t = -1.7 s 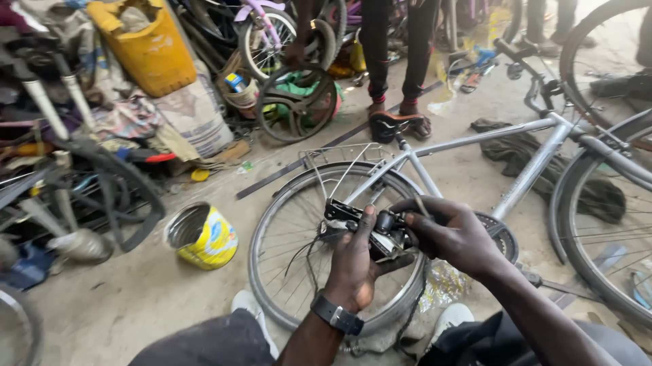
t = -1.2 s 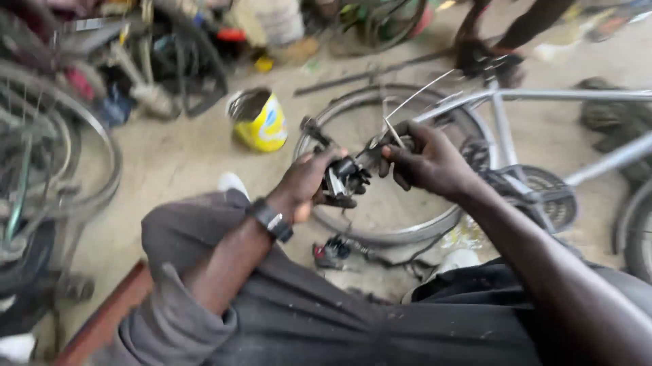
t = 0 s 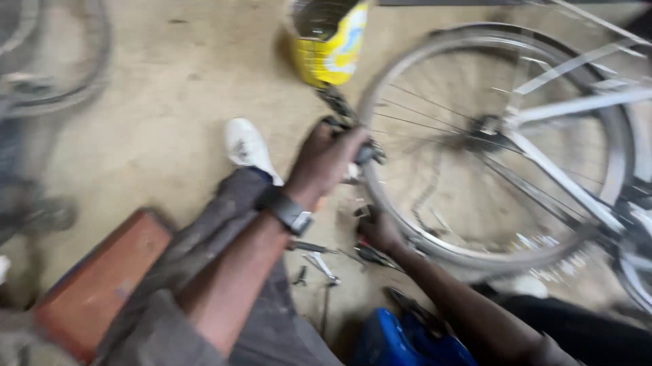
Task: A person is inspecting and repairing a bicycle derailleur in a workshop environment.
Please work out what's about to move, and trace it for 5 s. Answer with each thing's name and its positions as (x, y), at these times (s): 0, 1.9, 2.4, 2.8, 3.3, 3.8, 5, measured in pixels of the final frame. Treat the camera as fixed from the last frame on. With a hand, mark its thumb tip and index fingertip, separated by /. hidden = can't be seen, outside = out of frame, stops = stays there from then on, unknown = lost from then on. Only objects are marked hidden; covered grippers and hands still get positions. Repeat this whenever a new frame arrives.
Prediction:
black and silver rear derailleur: (348, 132) (349, 97) (478, 105) (559, 114) outside (634, 204) (597, 191)
left hand: (367, 136)/(365, 147) (354, 100)/(364, 84) (488, 99)/(501, 86) (616, 132)/(603, 75) (578, 195)/outside outside (639, 150)/(602, 89)
right hand: (356, 225)/(359, 215) (348, 253)/(348, 248) (570, 169)/(540, 138) (627, 175)/(572, 152) outside outside (629, 199)/(621, 102)

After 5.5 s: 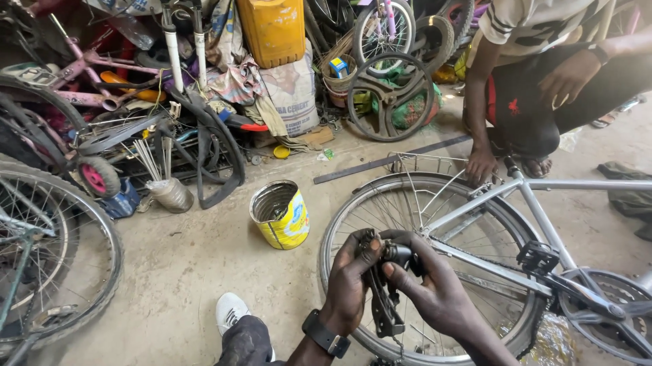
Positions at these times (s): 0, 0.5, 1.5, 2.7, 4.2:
black and silver rear derailleur: (387, 274) (379, 273) (364, 259) (372, 267) (386, 288)
left hand: (375, 243)/(382, 236) (356, 238)/(372, 237) (339, 232)/(367, 219) (353, 239)/(382, 215) (358, 242)/(377, 250)
right hand: (386, 269)/(382, 240) (374, 280)/(379, 233) (413, 253)/(390, 225) (390, 277)/(393, 251) (385, 284)/(387, 254)

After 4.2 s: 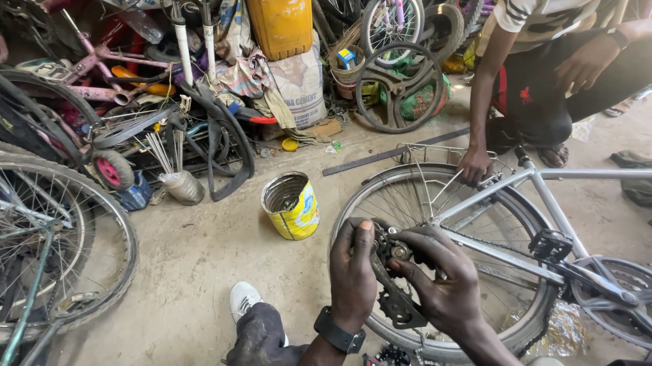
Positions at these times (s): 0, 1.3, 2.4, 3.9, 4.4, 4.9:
black and silver rear derailleur: (392, 272) (398, 246) (387, 242) (391, 243) (386, 244) (383, 255)
short metal pivot bolt: hidden (439, 226) (421, 228) (427, 250) (422, 233) hidden
left hand: (365, 227)/(383, 235) (396, 267)/(395, 232) (417, 257)/(373, 222) (383, 242)/(383, 220) (375, 241)/(379, 225) (368, 241)/(372, 228)
right hand: (392, 268)/(393, 239) (435, 242)/(432, 216) (426, 233)/(416, 238) (418, 270)/(418, 251) (415, 251)/(407, 253) (403, 241)/(401, 244)

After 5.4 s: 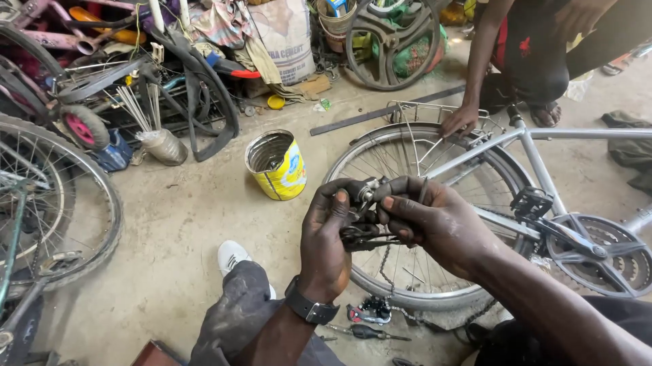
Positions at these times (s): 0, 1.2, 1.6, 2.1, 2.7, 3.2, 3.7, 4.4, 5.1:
black and silver rear derailleur: (364, 216) (374, 235) (380, 223) (374, 216) (373, 215) (370, 215) (375, 220) (371, 221) (373, 215)
left hand: (338, 192)/(347, 184) (353, 202)/(364, 191) (363, 208)/(371, 192) (363, 206)/(369, 188) (361, 206)/(369, 189) (350, 197)/(364, 189) (350, 195)/(363, 194) (350, 190)/(362, 195) (353, 196)/(362, 192)
right hand: (389, 198)/(383, 196) (379, 222)/(388, 210) (394, 223)/(401, 216) (393, 220)/(396, 206) (395, 217)/(397, 205) (384, 207)/(387, 200) (382, 209)/(388, 201) (380, 208)/(384, 201) (387, 204)/(387, 198)

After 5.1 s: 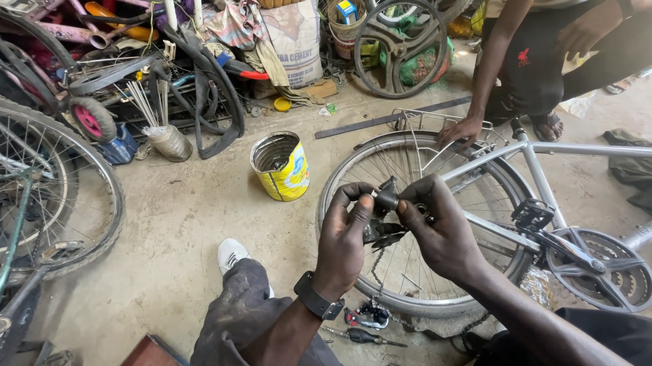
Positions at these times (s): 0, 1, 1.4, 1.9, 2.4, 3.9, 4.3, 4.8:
black and silver rear derailleur: (382, 216) (384, 212) (381, 217) (381, 224) (380, 228) (377, 230) (379, 239) (380, 239)
small coil spring: hidden hidden hidden hidden hidden (401, 205) (415, 200) (404, 213)
left hand: (363, 196)/(372, 193) (372, 198)/(383, 188) (361, 198)/(376, 194) (358, 198)/(373, 194) (357, 196)/(373, 197) (352, 193)/(368, 200) (354, 199)/(371, 201) (357, 201)/(375, 208)
right hand: (397, 205)/(397, 200) (406, 203)/(401, 196) (393, 207)/(393, 202) (382, 216)/(392, 196) (383, 220)/(395, 203) (399, 213)/(405, 194) (424, 209)/(417, 193) (406, 219)/(405, 208)

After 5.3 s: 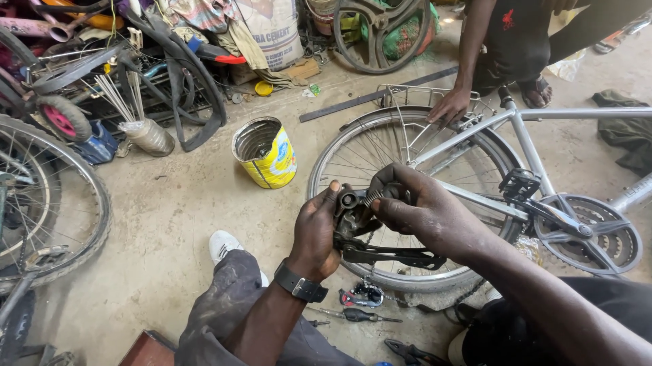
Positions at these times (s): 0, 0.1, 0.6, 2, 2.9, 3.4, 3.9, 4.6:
black and silver rear derailleur: (357, 224) (356, 223) (356, 223) (375, 202) (366, 202) (371, 216) (369, 261) (366, 248)
small coil spring: (372, 198) (372, 199) (372, 193) (396, 173) (390, 192) (387, 204) (393, 212) (403, 223)
left hand: (332, 186)/(349, 192) (333, 187)/(350, 196) (329, 189)/(346, 194) (355, 181)/(358, 182) (350, 193)/(347, 182) (347, 191)/(349, 193) (280, 172)/(299, 178) (308, 203)/(327, 206)
right hand: (374, 203)/(371, 194) (374, 204)/(371, 194) (375, 200)/(369, 191) (380, 184)/(375, 164) (393, 175)/(377, 162) (370, 218)/(356, 185) (379, 238)/(368, 209) (394, 241)/(378, 201)

